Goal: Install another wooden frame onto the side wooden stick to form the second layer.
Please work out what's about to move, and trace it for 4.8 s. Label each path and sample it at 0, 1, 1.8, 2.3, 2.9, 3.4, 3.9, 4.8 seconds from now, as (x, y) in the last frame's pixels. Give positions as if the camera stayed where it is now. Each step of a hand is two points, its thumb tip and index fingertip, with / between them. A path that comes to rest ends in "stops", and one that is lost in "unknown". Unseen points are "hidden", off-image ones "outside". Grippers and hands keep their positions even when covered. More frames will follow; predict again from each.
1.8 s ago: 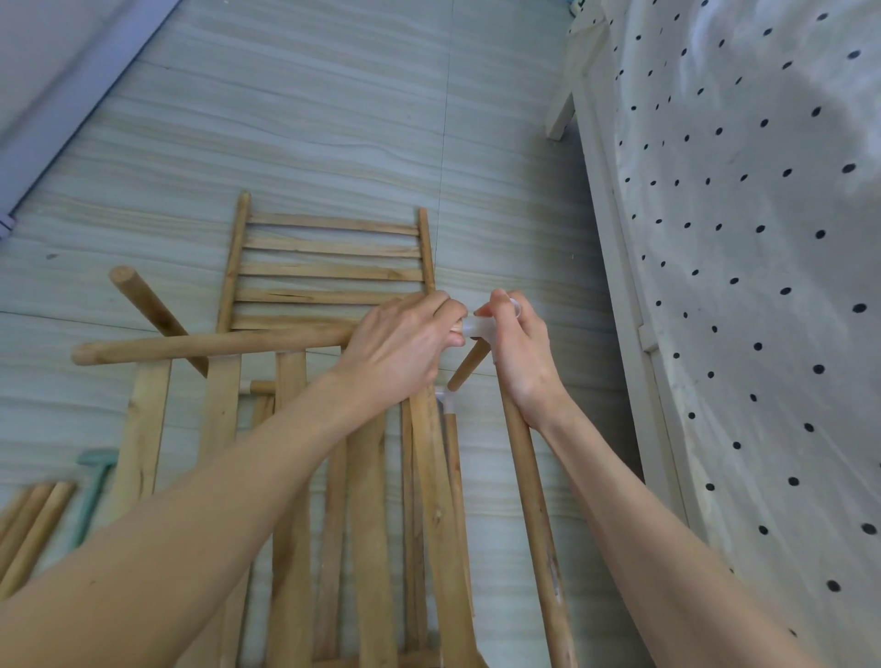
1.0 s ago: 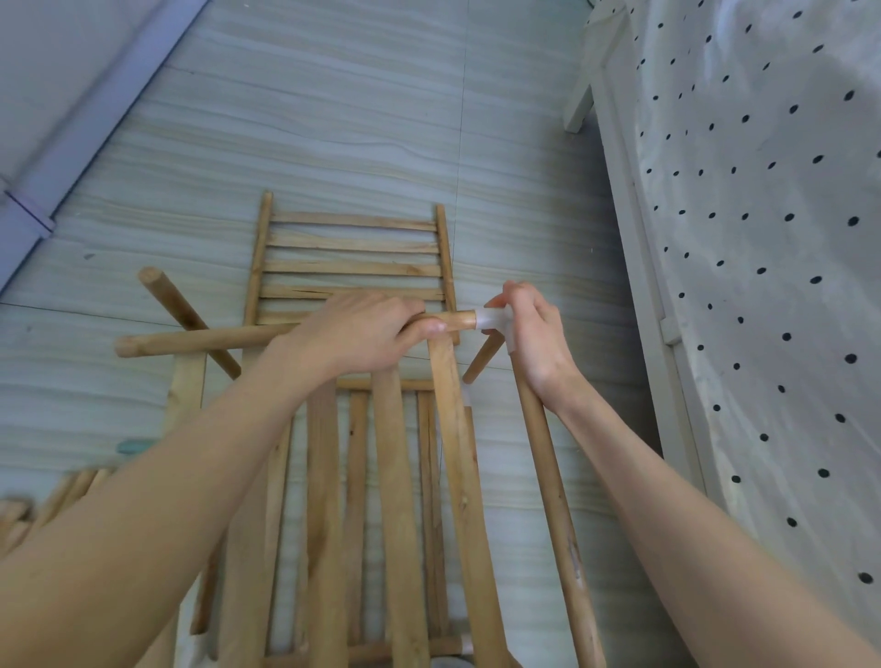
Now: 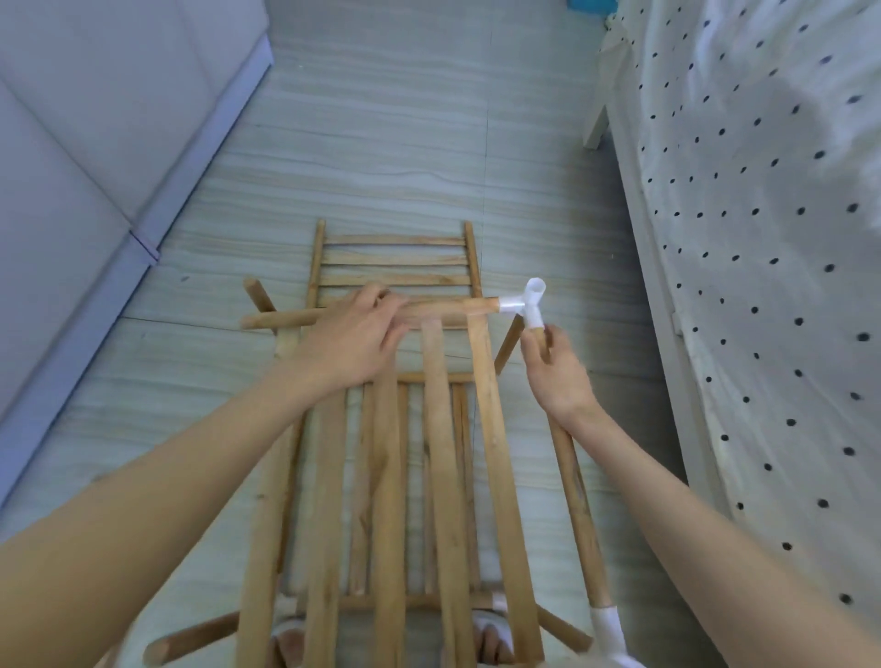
slatted wooden rack frame: (390, 475) (418, 367) (419, 362) (421, 360) (426, 350) (414, 342) (416, 346) (416, 354)
left hand: (406, 319)/(407, 291) (260, 577)/(240, 493) (258, 579)/(229, 552) (241, 592)/(238, 543) (216, 562)/(209, 540) (224, 572)/(204, 554) (194, 539)/(227, 552) (137, 608)/(182, 576)
right hand: (524, 326)/(522, 336) (553, 460)/(577, 431) (572, 502)/(560, 497) (573, 503)/(559, 503) (569, 505)/(555, 503) (573, 478)/(547, 477) (572, 475)/(566, 454) (359, 520)/(369, 461)

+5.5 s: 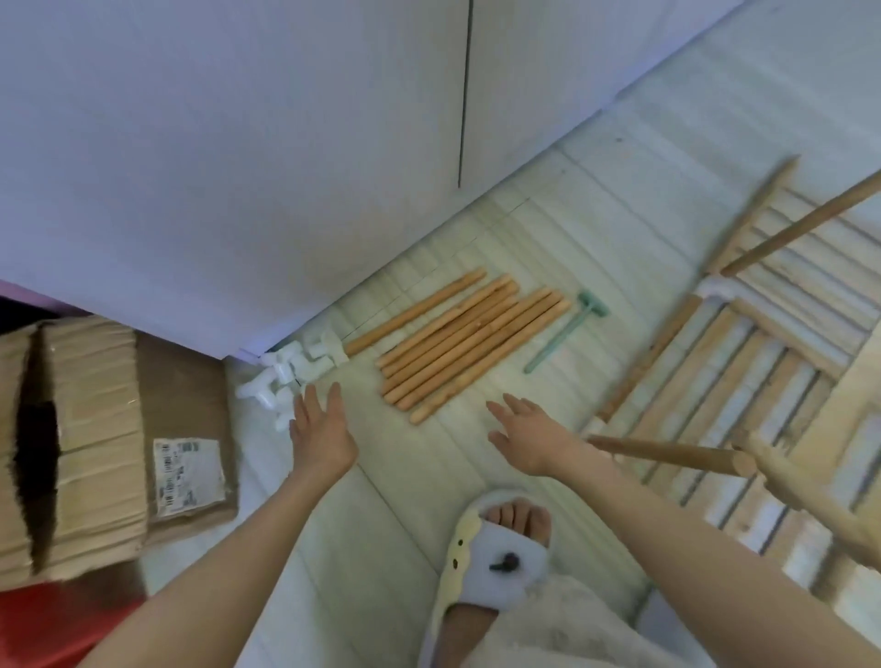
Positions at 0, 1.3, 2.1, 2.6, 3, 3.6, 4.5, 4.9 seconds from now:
slatted wooden rack frame: (819, 413) (819, 413) (819, 413) (819, 413) outside outside outside outside
white plastic corner connector: (286, 406) outside outside (846, 462) (767, 448) (748, 420) (859, 493) (819, 432)
left hand: (338, 430)/(331, 380) (879, 500)/outside (830, 446)/(835, 417) (812, 420)/(807, 366) (762, 430)/(727, 414) (763, 414)/(732, 385) (849, 482)/(821, 456) (786, 484)/(776, 400)
right hand: (488, 427)/(486, 395) outside outside outside/(879, 426) (803, 511)/(826, 479) (835, 516)/(839, 495) (877, 538)/(878, 522) (874, 518)/(880, 511)

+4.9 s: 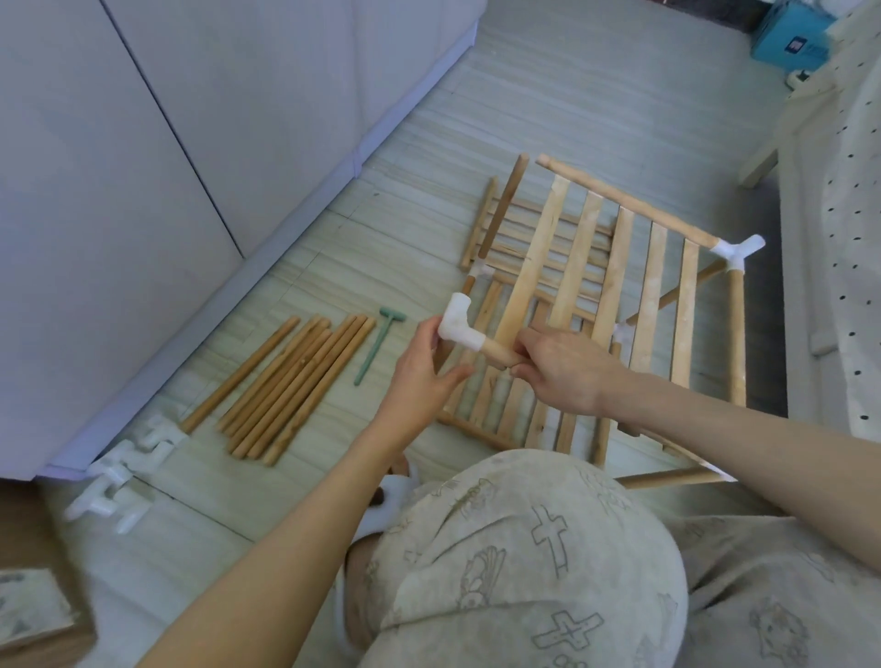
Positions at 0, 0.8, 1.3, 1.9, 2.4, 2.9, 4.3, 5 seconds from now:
slatted wooden rack frame: (610, 287) (585, 291) (589, 284) (585, 282) (583, 272) (585, 276) (586, 297) (586, 297)
white plastic corner connector: (458, 325) (453, 343) (449, 349) (444, 355) (439, 353) (449, 359) (447, 348) (447, 348)
left hand: (473, 366)/(453, 320) (450, 362)/(452, 347) (454, 298)/(457, 319) (464, 345)/(448, 341) (466, 324)/(455, 335) (438, 300)/(456, 313) (366, 333)/(390, 337) (290, 430)/(289, 420)
right hand: (506, 362)/(517, 358) (501, 378)/(510, 375) (475, 374)/(509, 368) (470, 375)/(503, 370) (467, 369)/(502, 364) (469, 366)/(500, 366) (389, 280)/(389, 277) (348, 414)/(348, 394)

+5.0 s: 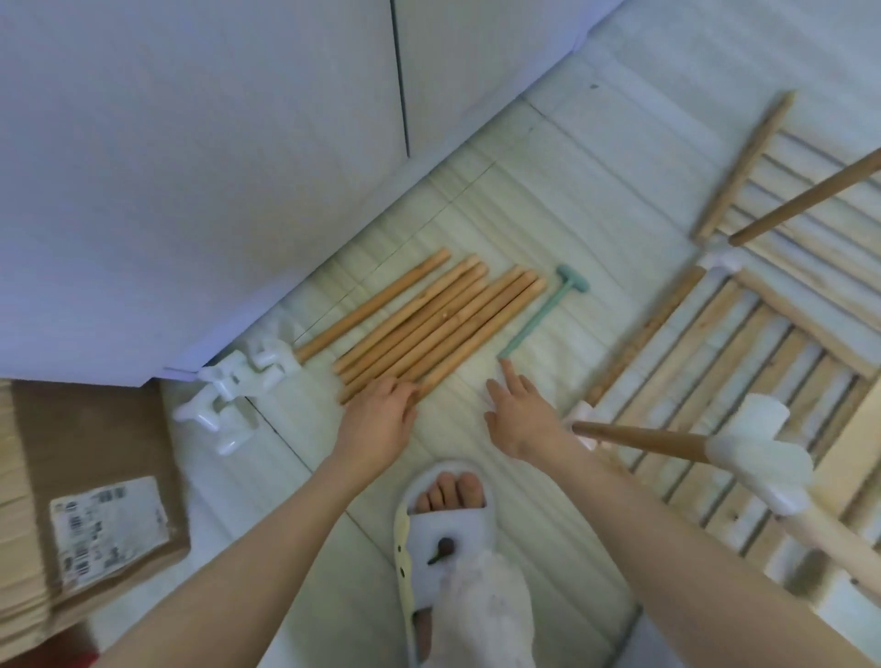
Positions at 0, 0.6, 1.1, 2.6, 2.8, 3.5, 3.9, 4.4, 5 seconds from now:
slatted wooden rack frame: (812, 441) (812, 441) outside outside outside outside outside outside outside
white plastic corner connector: (760, 455) (760, 455) (760, 455) (760, 455) (760, 455) (760, 455) outside outside outside
round wooden stick: (482, 335) (442, 288) (535, 265) (803, 304) (829, 375) (855, 382) (696, 417) (724, 460) (706, 468)
left hand: (413, 402)/(412, 385) (447, 372)/(457, 361) (586, 390)/(597, 391) outside outside outside outside outside outside
right hand: (486, 406)/(488, 374) (506, 351)/(489, 340) (718, 418)/(732, 398) outside outside outside outside outside outside

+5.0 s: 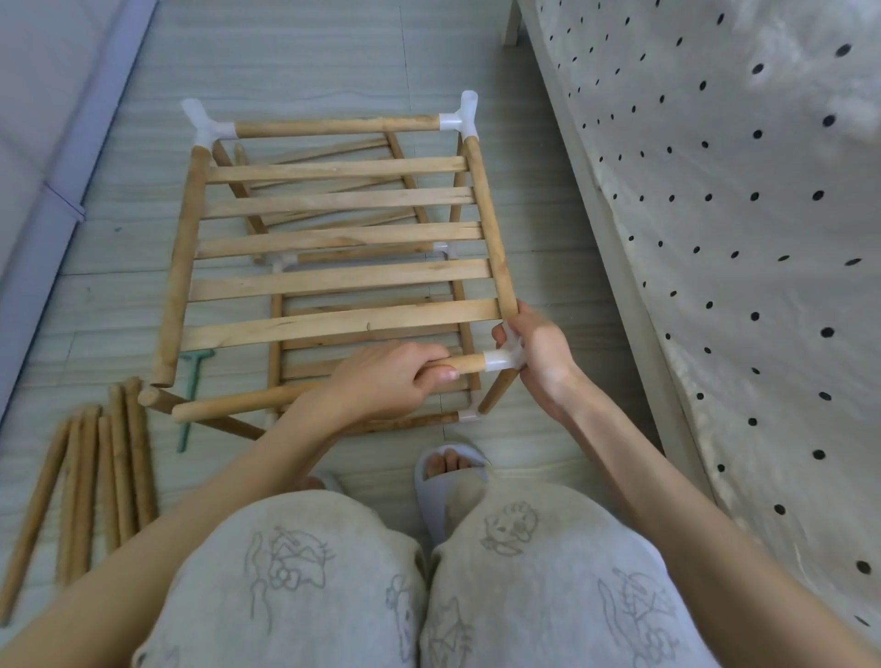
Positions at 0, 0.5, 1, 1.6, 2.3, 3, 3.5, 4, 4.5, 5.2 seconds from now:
slatted wooden rack frame: (340, 248) (348, 241) (350, 238) (363, 244) stops
white plastic corner connector: (508, 353) (509, 352) (517, 337) (494, 366) (494, 366) (494, 366) (494, 366) (494, 366) hidden hidden
round wooden stick: (330, 388) (345, 378) (363, 371) (382, 358) stops
white plastic corner connector: hidden hidden hidden hidden outside outside outside (47, 349) (24, 351) outside
left hand: (454, 364)/(439, 375) (351, 395)/(338, 380) (366, 373)/(370, 357) (127, 465)/(170, 442) outside outside outside (10, 342)/(3, 304) (74, 363)/outside (74, 361)/outside
right hand: (508, 319)/(489, 319) (509, 312)/(493, 304) (517, 299)/(494, 300) (214, 347)/(204, 317) (207, 539)/(197, 509) (26, 517)/(56, 519) (50, 375)/(41, 361) (104, 304)/(88, 300) (55, 296)/(50, 295) (35, 332)/(35, 349)

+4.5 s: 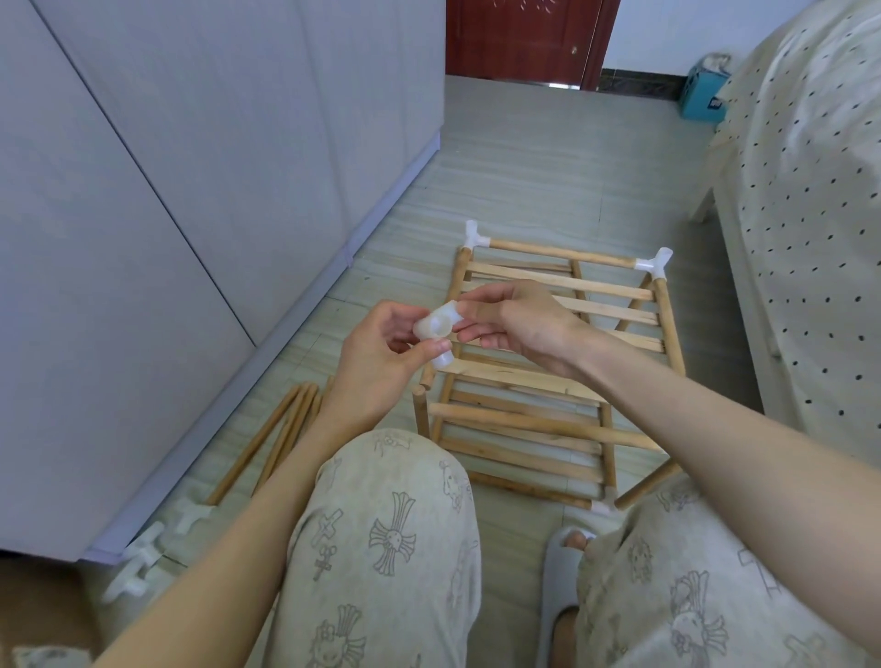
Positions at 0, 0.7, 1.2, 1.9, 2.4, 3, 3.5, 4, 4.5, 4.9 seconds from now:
round wooden stick: (544, 424) (544, 424) (544, 424) (544, 424) (544, 424) (544, 424) (544, 424) (540, 432) (558, 423) (559, 435)
white plastic corner connector: (439, 328) (415, 330) (426, 324) (419, 332) (410, 382) (411, 381) (414, 377) (411, 389) (429, 387) (429, 385)
left hand: (448, 342)/(431, 314) (432, 342)/(403, 316) (413, 342)/(407, 293) (416, 343)/(408, 324) (401, 395)/(398, 387) (394, 367)/(417, 368) (410, 385)/(410, 366) (406, 396)/(407, 381) (428, 394)/(424, 382) (440, 394)/(433, 368)
right hand: (454, 308)/(447, 306) (439, 321)/(437, 329) (452, 331)/(447, 319) (440, 340)/(437, 333) (459, 374)/(453, 367) (424, 389)/(423, 393) (433, 381)/(437, 388) (459, 426)/(458, 431) (466, 408)/(461, 417) (440, 408)/(439, 400)

